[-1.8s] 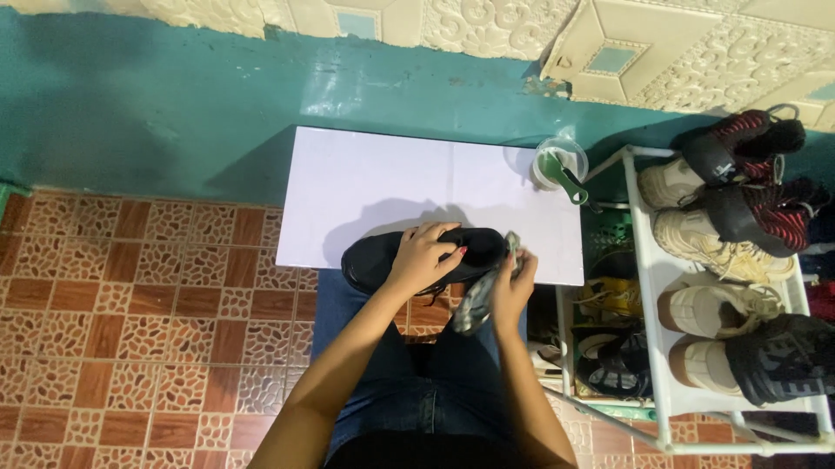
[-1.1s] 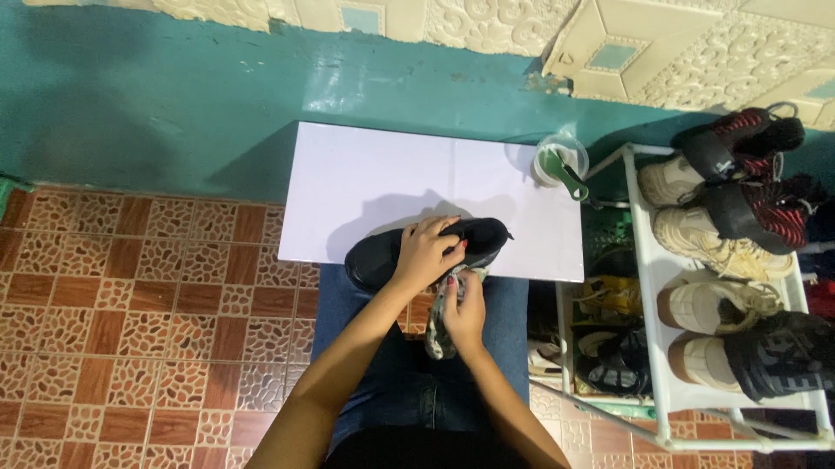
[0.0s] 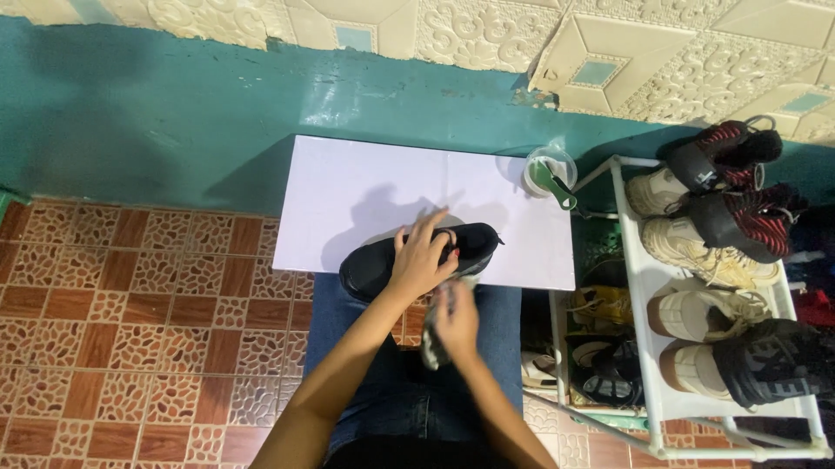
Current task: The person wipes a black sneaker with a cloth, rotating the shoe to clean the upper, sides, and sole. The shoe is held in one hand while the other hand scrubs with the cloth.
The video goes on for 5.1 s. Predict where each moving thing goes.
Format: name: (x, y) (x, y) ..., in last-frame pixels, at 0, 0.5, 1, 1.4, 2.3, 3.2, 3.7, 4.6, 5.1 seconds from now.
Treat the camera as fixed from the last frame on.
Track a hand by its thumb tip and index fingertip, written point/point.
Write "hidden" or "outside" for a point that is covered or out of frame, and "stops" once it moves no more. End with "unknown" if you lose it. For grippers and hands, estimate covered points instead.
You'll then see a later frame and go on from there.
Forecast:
black sneaker: (417, 261) (415, 260) (410, 257) (417, 253) (420, 250) stops
patterned cloth: (440, 320) (481, 317) (438, 242) (442, 259) (588, 284) (479, 247) (475, 245) (451, 264) (462, 246)
left hand: (453, 252)/(446, 245) (437, 239)/(442, 244) (476, 323)/(466, 310) (424, 280)/(432, 225) (437, 270)/(434, 220) (434, 270)/(432, 222) (435, 265)/(433, 241) (428, 261)/(432, 251) (431, 256)/(427, 259)
right hand: (441, 292)/(443, 285) (503, 287)/(504, 287) (426, 256)/(430, 240) (440, 254)/(440, 243) (606, 282)/(662, 296) (453, 266)/(460, 256) (439, 248)/(447, 236) (448, 256)/(447, 252) (444, 256)/(451, 261)

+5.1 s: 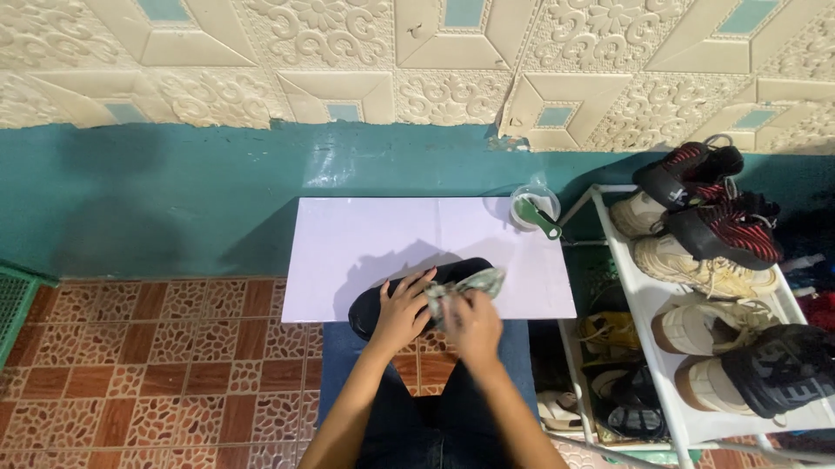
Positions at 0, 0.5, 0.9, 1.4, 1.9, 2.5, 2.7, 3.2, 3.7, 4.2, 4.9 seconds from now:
black sneaker: (421, 294) (418, 301) (404, 302) (423, 303) (430, 320) (433, 321) (437, 319) (436, 319) (439, 307) (451, 301) (443, 305)
patterned cloth: (462, 292) (510, 308) (477, 324) (454, 327) (465, 318) (467, 299) (434, 327) (480, 290) (489, 295) (434, 314) (466, 296)
left hand: (433, 305)/(429, 308) (413, 309)/(424, 303) (398, 320)/(407, 301) (415, 331)/(409, 286) (409, 334)/(425, 297) (405, 331)/(430, 294) (410, 327)/(430, 294) (417, 330)/(413, 301) (429, 353)/(399, 321) (399, 323)/(391, 329) (393, 324)/(387, 333)
right hand: (446, 304)/(453, 307) (511, 301)/(512, 295) (475, 316)/(472, 310) (446, 333)/(452, 333) (464, 310)/(466, 302) (462, 286)/(469, 288) (423, 322)/(433, 320) (478, 267)/(486, 271) (499, 266)/(499, 272) (420, 322)/(428, 317) (460, 300)/(467, 300)

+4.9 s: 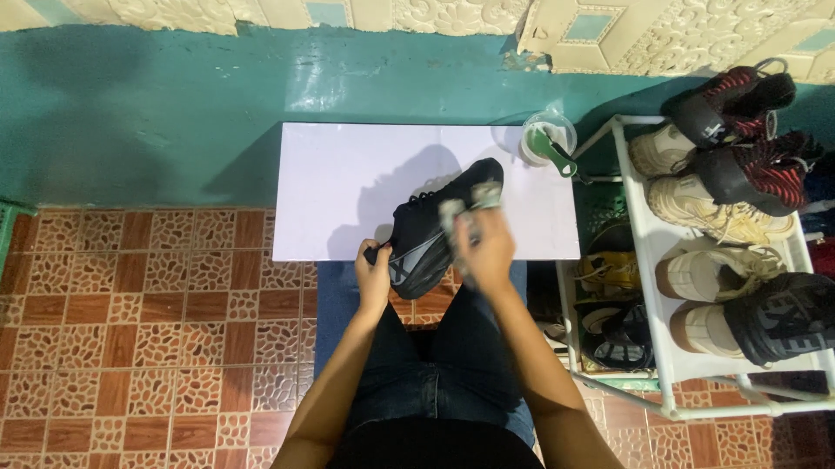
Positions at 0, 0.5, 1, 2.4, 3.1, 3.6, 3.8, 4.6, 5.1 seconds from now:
black sneaker: (441, 228) (440, 220) (438, 248) (432, 274) (437, 267) (432, 271) (433, 271) (437, 263) (447, 263)
patterned cloth: (466, 219) (419, 261) (423, 266) (446, 237) (483, 216) (478, 220) (487, 220) (408, 262) (490, 208)
left hand: (388, 246)/(381, 255) (380, 249)/(377, 253) (400, 260)/(408, 256) (390, 276)/(400, 279) (389, 278)/(392, 280) (385, 281)/(387, 286) (386, 281)/(387, 284) (386, 280)/(392, 280) (391, 264)/(399, 261)
right hand: (460, 222)/(467, 223) (410, 274)/(418, 269) (414, 272)/(421, 270) (434, 225)/(442, 219) (475, 211)/(486, 205) (528, 195)/(513, 180) (475, 228)/(497, 214) (396, 276)/(411, 264) (496, 195)/(511, 179)

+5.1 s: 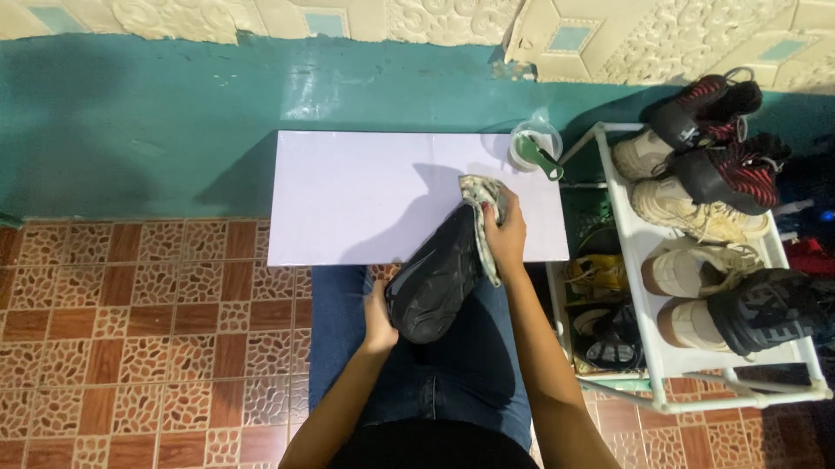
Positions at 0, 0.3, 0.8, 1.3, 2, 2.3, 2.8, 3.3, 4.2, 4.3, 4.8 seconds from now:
black sneaker: (441, 271) (439, 261) (429, 268) (433, 268) (423, 260) (443, 249) (435, 238) (430, 278) (404, 285) (403, 288) (395, 297)
patterned cloth: (483, 215) (397, 280) (428, 237) (471, 215) (482, 210) (525, 185) (485, 209) (442, 232) (450, 245) (447, 257) (450, 261)
left hand: (386, 273)/(393, 269) (383, 277)/(389, 292) (379, 266)/(392, 280) (382, 269)/(380, 293) (360, 252)/(368, 265) (370, 235)/(377, 250) (397, 210)/(405, 206) (458, 309)/(436, 247) (414, 314)/(406, 283) (411, 322)/(403, 286) (387, 338)/(386, 302)
right hand: (487, 202)/(502, 187) (394, 303)/(401, 288) (430, 248)/(438, 231) (467, 198)/(471, 187) (488, 180)/(487, 180) (548, 179)/(551, 170) (492, 201)/(519, 175) (459, 224)/(467, 196) (458, 238)/(462, 226) (459, 254)/(463, 242) (460, 255)/(462, 242)

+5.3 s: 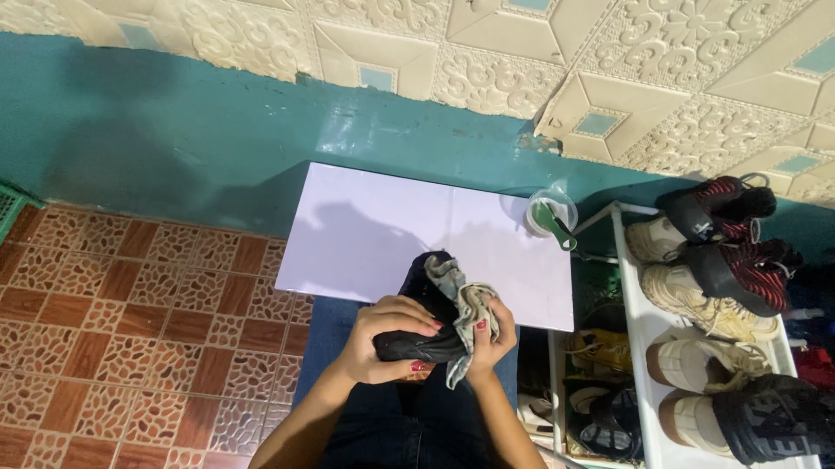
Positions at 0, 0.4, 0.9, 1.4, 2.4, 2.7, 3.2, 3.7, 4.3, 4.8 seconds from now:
black sneaker: (423, 319) (415, 307) (389, 305) (394, 312) (408, 316) (409, 330) (413, 334) (422, 345) (407, 330) (440, 351)
patterned cloth: (467, 310) (428, 337) (410, 315) (431, 305) (464, 276) (430, 309) (436, 310) (443, 306) (444, 288) (461, 316)
left hand: (423, 359)/(435, 334) (411, 333)/(398, 321) (363, 300)/(364, 299) (381, 313)/(380, 313) (379, 328)/(381, 335) (404, 332)/(401, 339) (411, 348)/(416, 354) (425, 373)/(428, 376) (417, 377)/(352, 304) (461, 388)/(431, 328)
right hand: (483, 321)/(488, 301) (445, 354)/(451, 331) (414, 325)/(428, 304) (435, 312)/(448, 293) (467, 275)/(481, 261) (439, 323)/(450, 298) (446, 321)/(459, 296) (452, 309)/(462, 293) (449, 289)/(463, 270) (474, 324)/(487, 305)

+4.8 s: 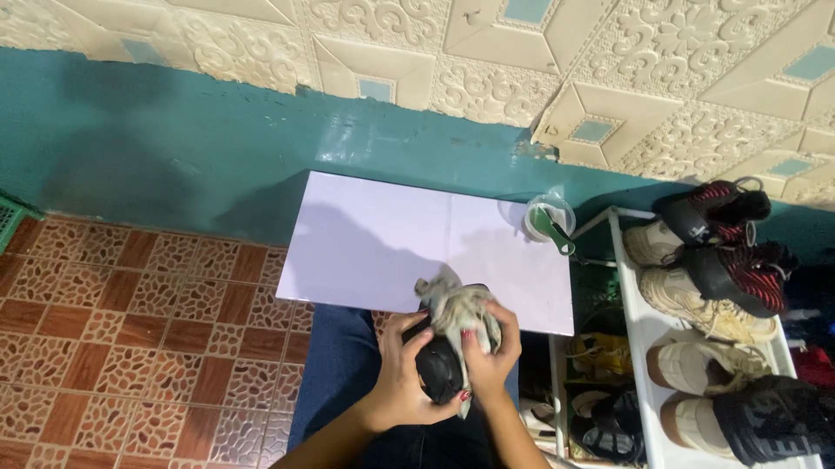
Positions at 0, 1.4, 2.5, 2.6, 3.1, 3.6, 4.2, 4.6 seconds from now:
black sneaker: (440, 354) (445, 359) (443, 359) (439, 358) (422, 343) (414, 339) (418, 314) (433, 313)
patterned cloth: (461, 319) (468, 315) (472, 323) (469, 322) (454, 311) (444, 317) (460, 297) (480, 289)
left hand: (461, 391)/(431, 331) (466, 396)/(446, 341) (454, 392)/(454, 335) (456, 384)/(451, 335) (422, 361)/(415, 315) (410, 346)/(399, 305) (412, 327)/(395, 300) (417, 329)/(411, 283)
right hand: (473, 327)/(486, 308) (481, 319)/(490, 297) (483, 315)/(481, 293) (479, 324)/(482, 298) (454, 307)/(456, 286) (436, 309)/(439, 287) (458, 290)/(466, 268) (477, 270)/(485, 258)

